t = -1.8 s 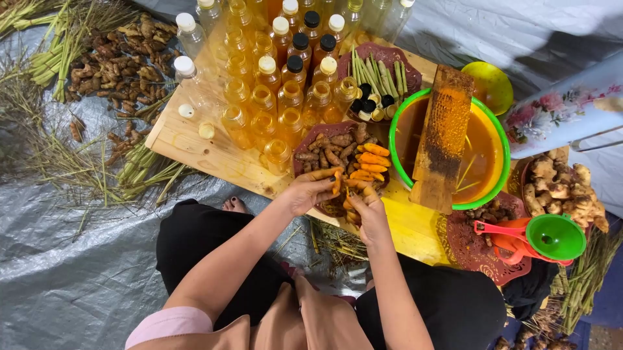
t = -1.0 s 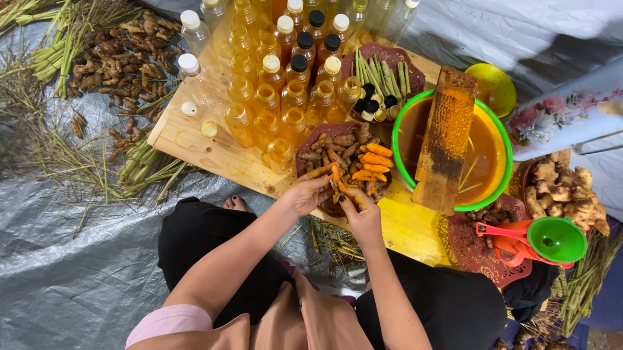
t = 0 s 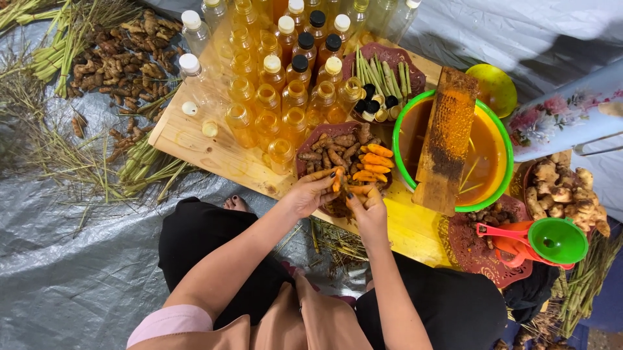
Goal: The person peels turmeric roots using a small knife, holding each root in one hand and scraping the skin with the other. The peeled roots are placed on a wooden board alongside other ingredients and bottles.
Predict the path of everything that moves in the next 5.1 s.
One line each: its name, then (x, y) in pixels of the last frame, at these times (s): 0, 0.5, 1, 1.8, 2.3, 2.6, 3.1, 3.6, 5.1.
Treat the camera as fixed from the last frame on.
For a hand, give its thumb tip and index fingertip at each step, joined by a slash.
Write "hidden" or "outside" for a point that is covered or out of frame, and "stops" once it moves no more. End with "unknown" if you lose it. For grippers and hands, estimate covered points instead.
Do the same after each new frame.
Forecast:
small knife: (349, 192) (345, 187) (344, 185) (347, 187) (351, 188) (361, 194) (363, 186) (365, 180) (379, 175)
short turmeric root: (338, 181) (338, 183) (338, 186) (337, 190) (341, 192) (340, 166) (356, 147) (354, 139) hidden
left hand: (334, 175)/(339, 169) (334, 178)/(339, 173) (336, 181)/(341, 177) (336, 184)/(337, 179) (340, 188)/(341, 180) (345, 172)/(344, 158) (353, 144)/(353, 133) (346, 137)/(345, 131) (316, 154)/(329, 143)
right hand: (351, 194)/(351, 191) (351, 195)/(351, 178) (350, 195)/(348, 189) (352, 195)/(350, 183) (357, 196)/(355, 188) (357, 203)/(358, 187) (355, 187)/(370, 180) (370, 197)/(373, 174) (385, 187)/(383, 176)

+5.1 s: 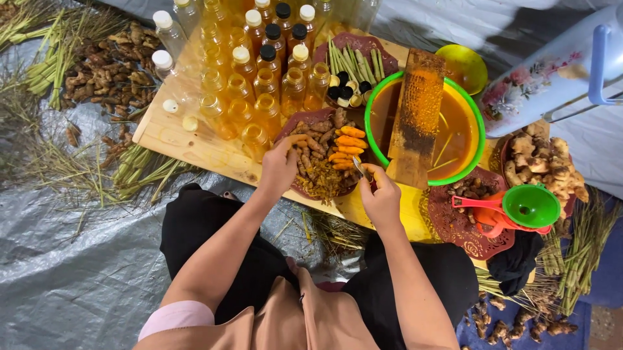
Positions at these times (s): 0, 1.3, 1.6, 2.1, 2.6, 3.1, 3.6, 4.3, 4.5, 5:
small knife: (359, 167) (350, 167) (343, 176) (332, 180) (339, 173) (345, 174) (325, 186) (320, 182) stops
long turmeric root: hidden (299, 157) (305, 160) (313, 169) (325, 179) (322, 174) (316, 165) (317, 172) (318, 172) (321, 175)
left hand: (295, 151)/(307, 139) (299, 163)/(298, 155) (296, 162)/(300, 149) (305, 165)/(304, 151) (316, 183)/(317, 174) (315, 176)/(322, 159) (309, 169)/(310, 152) (311, 171)/(313, 162) (312, 171)/(314, 164) (313, 175)/(316, 170)
right hand: (366, 179)/(363, 168) (355, 179)/(354, 162) (343, 180)/(341, 163) (327, 181)/(330, 176) (343, 172)/(341, 176) (347, 172)/(345, 159) (331, 191)/(328, 175) (327, 189)/(324, 175) (327, 187)/(324, 173) (333, 190)/(327, 183)

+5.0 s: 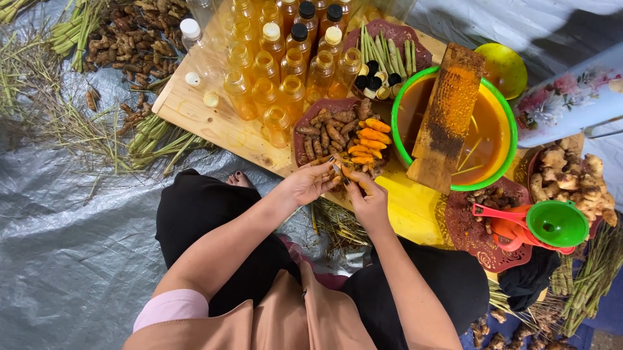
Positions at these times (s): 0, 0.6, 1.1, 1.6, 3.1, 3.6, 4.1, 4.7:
long turmeric root: (339, 165) (337, 166) (337, 162) (333, 153) (335, 157) stops
left hand: (330, 164)/(334, 160) (332, 166)/(334, 155) (333, 164)/(336, 146) (329, 156)/(330, 136) (332, 159)/(335, 139) stops
right hand: (351, 183)/(347, 175) (348, 180)/(348, 181) (350, 178)/(351, 174) (346, 183)/(343, 166) (344, 179)/(343, 167) (342, 177)/(343, 179) (346, 176)/(349, 159) (345, 178)/(344, 162)

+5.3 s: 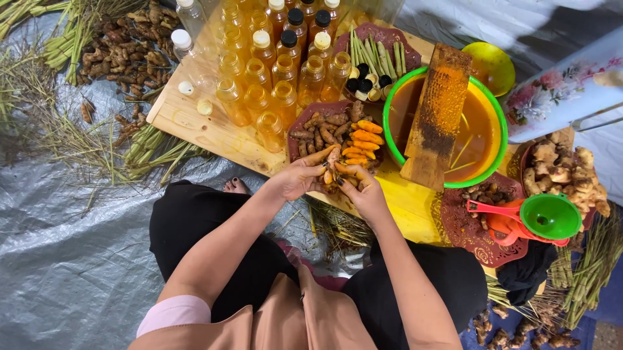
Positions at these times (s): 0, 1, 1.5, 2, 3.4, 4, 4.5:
right hand: (339, 177)/(337, 167) (344, 177)/(344, 164) (343, 177)/(341, 166) (339, 177)/(340, 170) (345, 173)/(347, 153) (345, 174)/(343, 162) (346, 173)/(345, 159)

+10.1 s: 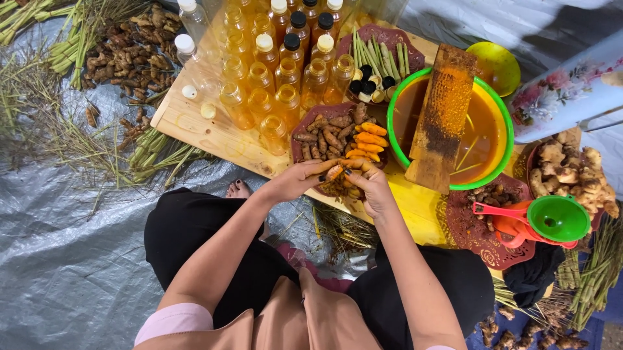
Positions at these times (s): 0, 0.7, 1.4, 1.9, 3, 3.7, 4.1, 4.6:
small knife: (345, 173) (340, 179) (330, 182) (329, 181) (330, 184) (337, 179) stops
long turmeric root: (334, 173) (322, 156) (321, 148) (321, 152) (324, 157) (329, 159) (330, 161) (332, 165)
left hand: (329, 179)/(338, 161) (321, 161)/(320, 142) (323, 155)/(319, 137) (319, 153)/(318, 138) (319, 156)/(322, 146) (323, 160)/(329, 152) (327, 160)/(331, 151) (328, 164)/(333, 152)
right hand: (348, 171)/(346, 164) (342, 176)/(339, 162) (334, 185)/(331, 166) (334, 182)/(331, 162) (335, 182)/(333, 172) (339, 180)/(339, 162) (340, 177)/(338, 171) (342, 180)/(341, 168)

